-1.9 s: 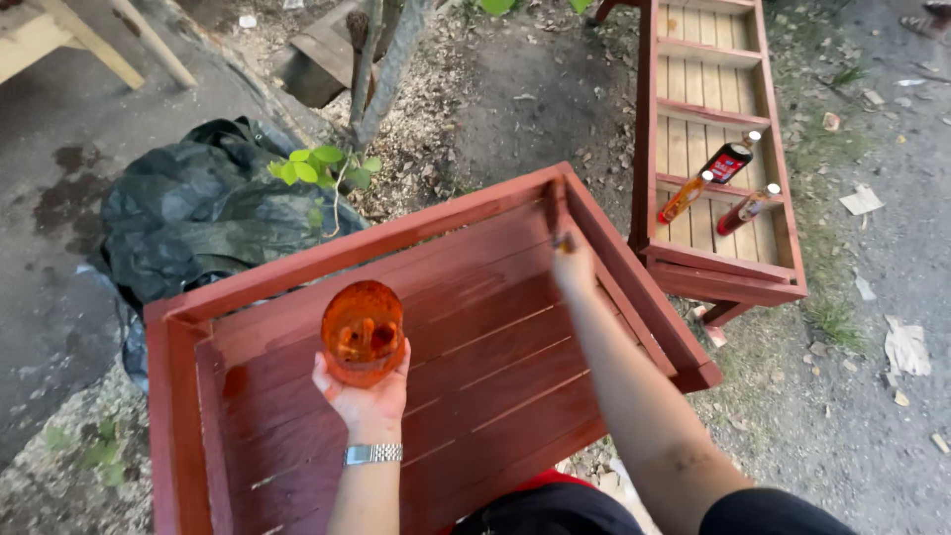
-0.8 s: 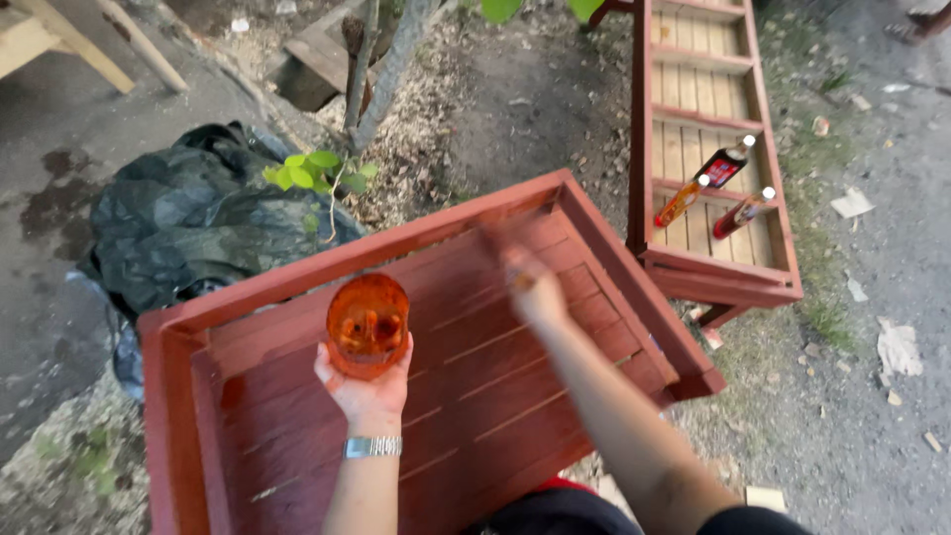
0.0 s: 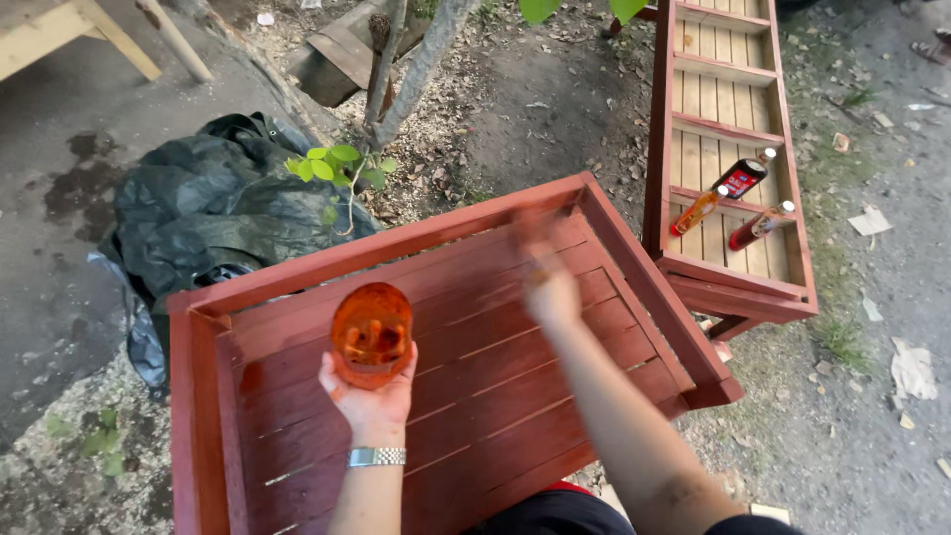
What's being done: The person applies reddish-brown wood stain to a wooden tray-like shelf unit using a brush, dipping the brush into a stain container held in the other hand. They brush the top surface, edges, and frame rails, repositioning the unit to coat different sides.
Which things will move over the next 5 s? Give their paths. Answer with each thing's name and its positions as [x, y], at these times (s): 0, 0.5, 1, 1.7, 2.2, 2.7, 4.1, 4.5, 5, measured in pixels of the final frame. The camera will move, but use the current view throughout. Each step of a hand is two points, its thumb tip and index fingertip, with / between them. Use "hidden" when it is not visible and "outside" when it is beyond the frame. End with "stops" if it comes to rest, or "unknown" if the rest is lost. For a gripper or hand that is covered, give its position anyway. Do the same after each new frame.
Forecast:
orange plastic stain cup: [371, 334] [354, 342] [376, 323] [347, 351] [374, 319] [365, 330] [367, 317] [368, 311] [347, 329]
paintbrush with yellow-black handle: [535, 248] [579, 222] [429, 274] [521, 229] [494, 248] [531, 231] [464, 259] [541, 235] [448, 254]
left hand: [323, 354]/[349, 324] [305, 365]/[331, 330] [329, 347]/[355, 312] [297, 377]/[324, 342] [328, 339]/[353, 307] [320, 353]/[344, 321] [321, 339]/[347, 305] [320, 335]/[348, 302] [301, 357]/[329, 320]
right hand: [531, 271]/[526, 250] [578, 227]/[579, 216] [441, 287]/[438, 261] [516, 247]/[517, 225] [498, 257]/[498, 243] [525, 240]/[519, 238] [455, 273]/[453, 268] [543, 249]/[541, 230] [450, 281]/[450, 247]

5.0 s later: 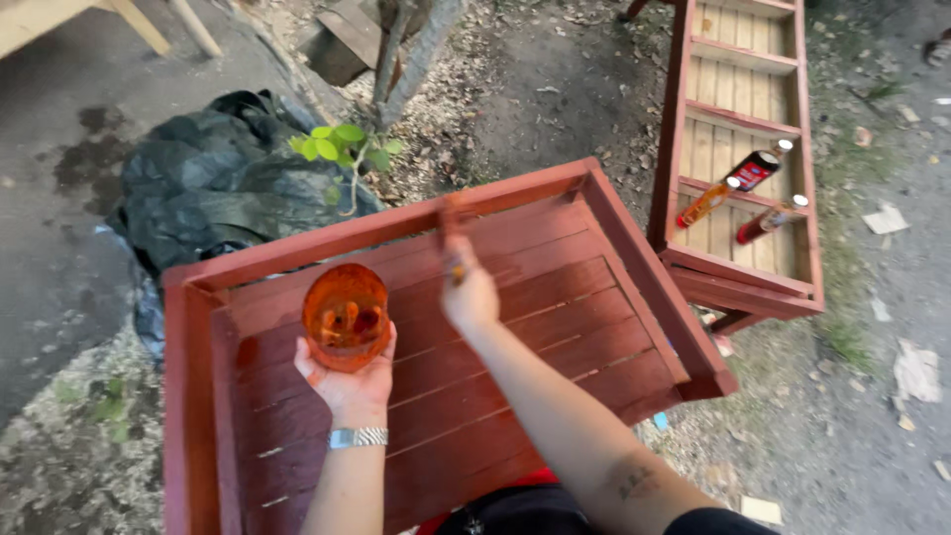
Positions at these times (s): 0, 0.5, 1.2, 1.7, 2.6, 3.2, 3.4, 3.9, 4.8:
orange plastic stain cup: [346, 315] [368, 299] [430, 258] [436, 254] [409, 262] [401, 264] [388, 275] [350, 284] [308, 311]
paintbrush with yellow-black handle: [452, 242] [533, 218] [561, 183] [596, 166] [498, 200] [565, 191] [611, 169] [428, 211] [569, 172]
left hand: [299, 343]/[328, 305] [320, 321]/[346, 288] [382, 269]/[407, 248] [390, 266]/[413, 245] [363, 275]/[390, 251] [354, 280]/[381, 253] [339, 292]/[366, 263] [303, 306]/[331, 273] [254, 337]/[289, 298]
right hand: [453, 270]/[454, 235] [544, 233]/[543, 216] [579, 202]/[579, 183] [615, 163]/[628, 164] [513, 195]/[511, 200] [577, 172]/[576, 181] [631, 151]/[628, 156] [436, 209]/[438, 211] [580, 154]/[584, 161]

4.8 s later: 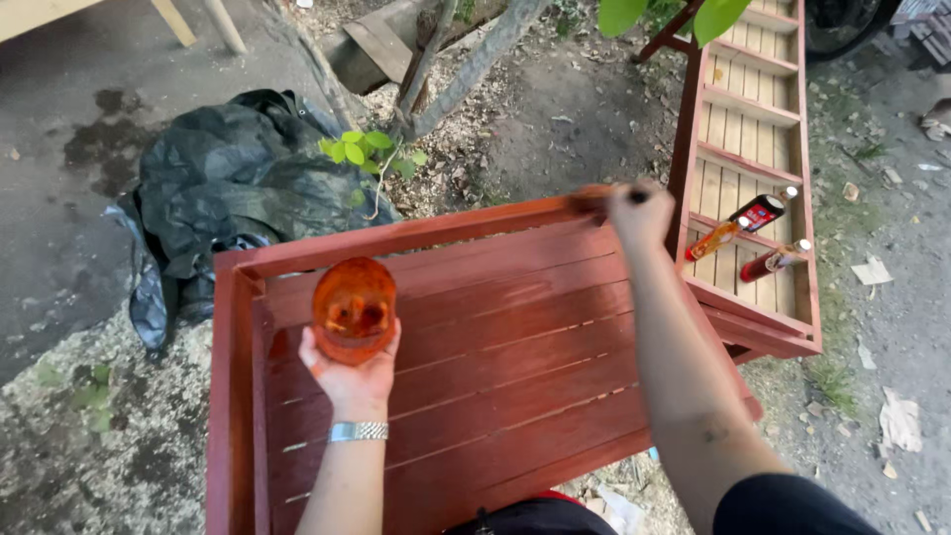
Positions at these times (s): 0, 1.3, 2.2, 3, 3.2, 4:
orange plastic stain cup: [354, 311] [294, 359] [302, 360] [360, 310] [365, 307] [463, 267]
paintbrush with yellow-black handle: [608, 202] [304, 234] [344, 230] [533, 200] [551, 198] [628, 198]
left hand: [303, 331]/[335, 296] [239, 393]/[267, 353] [245, 398]/[278, 355] [309, 334]/[340, 301] [317, 332]/[342, 301] [425, 276]/[445, 255]
right hand: [621, 186]/[622, 193] [307, 229]/[316, 235] [344, 222]/[349, 225] [542, 192]/[545, 196] [549, 188]/[555, 196] [634, 189]/[641, 192]

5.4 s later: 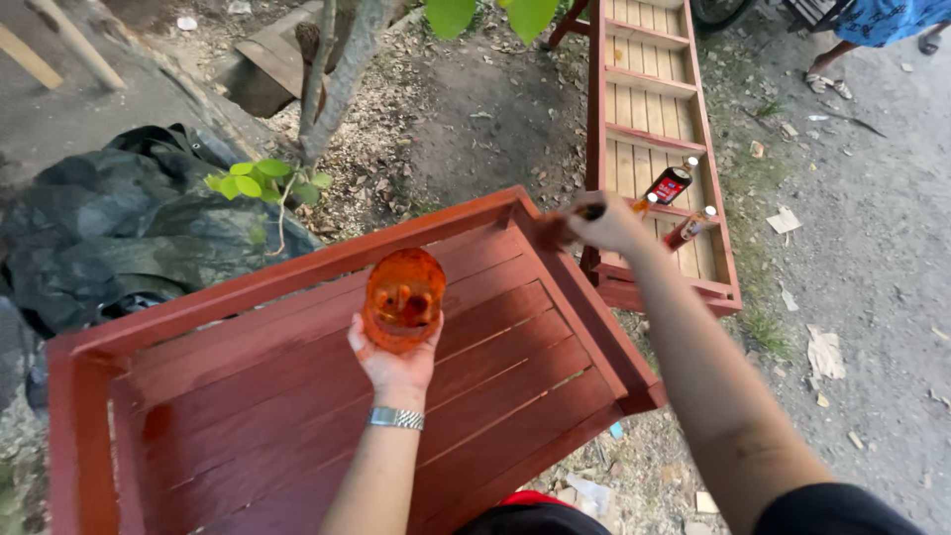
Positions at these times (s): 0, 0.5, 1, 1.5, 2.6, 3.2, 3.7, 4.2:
orange plastic stain cup: [404, 299] [403, 298] [380, 298] [389, 301] [367, 329] [390, 342] [394, 345] [403, 319]
paintbrush with yellow-black handle: [571, 221] [575, 226] [512, 236] [514, 247] [525, 259] [437, 364] [432, 360] [475, 316]
left hand: [355, 316]/[379, 288] [354, 312]/[380, 283] [332, 316]/[358, 287] [340, 316]/[369, 289] [306, 325]/[338, 286] [343, 331]/[357, 294] [346, 333]/[362, 301] [352, 317]/[373, 291]
right hand: [570, 216]/[568, 214] [570, 228]/[567, 222] [501, 246]/[501, 241] [498, 274]/[497, 267] [510, 280]/[506, 270] [433, 367]/[424, 365] [419, 361]/[426, 365] [543, 298]/[515, 310]

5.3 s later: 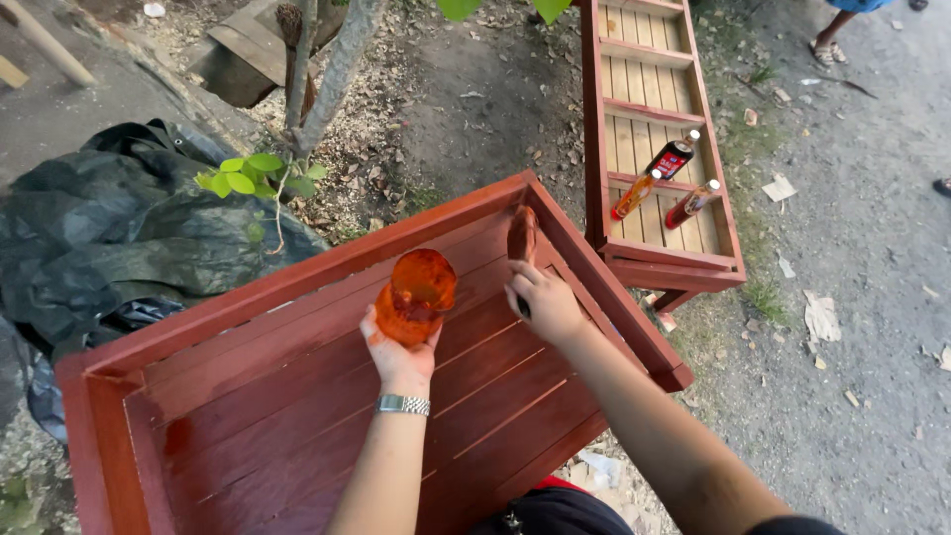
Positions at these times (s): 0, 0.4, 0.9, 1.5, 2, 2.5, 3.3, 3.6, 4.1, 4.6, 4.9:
orange plastic stain cup: [416, 296] [395, 300] [379, 307] [381, 309] [382, 305] [376, 307] [406, 307] [384, 321] [373, 325] [381, 328] [407, 333]
paintbrush with yellow-black handle: [522, 257] [520, 255] [516, 229] [523, 227] [547, 255] [560, 265] [523, 242] [573, 314] [537, 240] [551, 249] [589, 327]
left hand: [369, 307]/[390, 289] [347, 315]/[370, 292] [331, 325]/[352, 302] [332, 325]/[355, 300] [333, 321]/[357, 297] [329, 324]/[353, 298] [356, 319]/[382, 294] [332, 334]/[358, 309] [323, 340]/[348, 315] [330, 341]/[356, 315] [356, 335]/[386, 315]
right hand: [507, 288]/[513, 286] [500, 277]/[508, 272] [494, 245]/[504, 246] [505, 244]/[512, 243] [523, 268]/[531, 265] [552, 253]/[561, 269] [506, 268]/[511, 266] [549, 320]/[555, 320] [518, 256]/[527, 257] [532, 277]/[538, 277] [561, 337]/[569, 348]

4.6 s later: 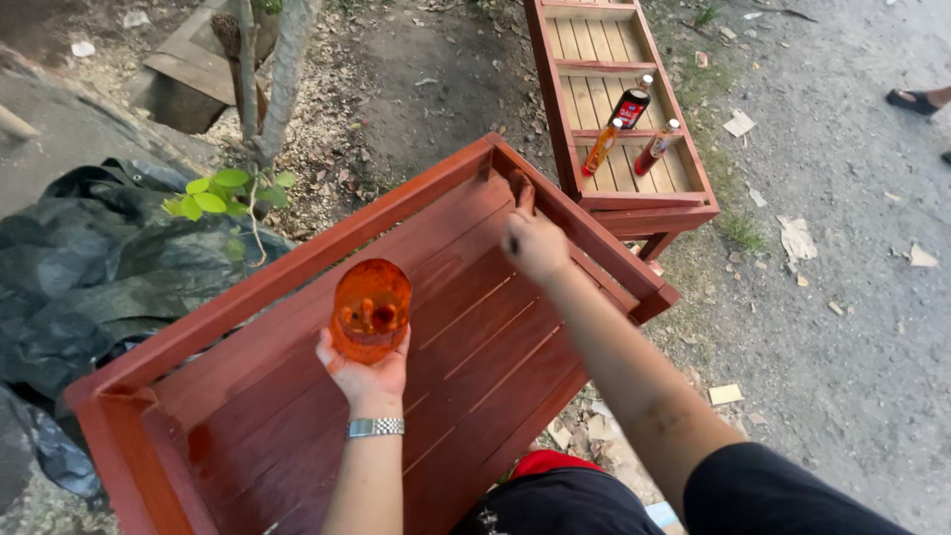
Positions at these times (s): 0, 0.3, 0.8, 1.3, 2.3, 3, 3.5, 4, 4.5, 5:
orange plastic stain cup: [370, 311] [397, 310] [412, 322] [407, 326] [451, 315] [464, 309] [464, 309] [457, 308] [458, 319] [483, 323]
paintbrush with yellow-black handle: [522, 207] [570, 272] [526, 226] [533, 209] [669, 308] [629, 299] [604, 291] [600, 288] [550, 240] [569, 263]
left hand: [322, 330]/[344, 303] [347, 320]/[373, 298] [362, 329]/[388, 307] [356, 336]/[382, 311] [403, 319]/[428, 297] [417, 315]/[440, 293] [418, 313]/[442, 292] [410, 314]/[434, 293] [410, 325]/[434, 302] [439, 332]/[459, 308]
right hand: [509, 237]/[514, 235] [546, 288]/[554, 296] [511, 239]/[520, 240] [520, 229]/[527, 229] [665, 298]/[664, 307] [609, 328]/[615, 327] [590, 304]/[598, 307] [582, 286]/[594, 295] [527, 246]/[538, 246] [541, 291]/[546, 274]

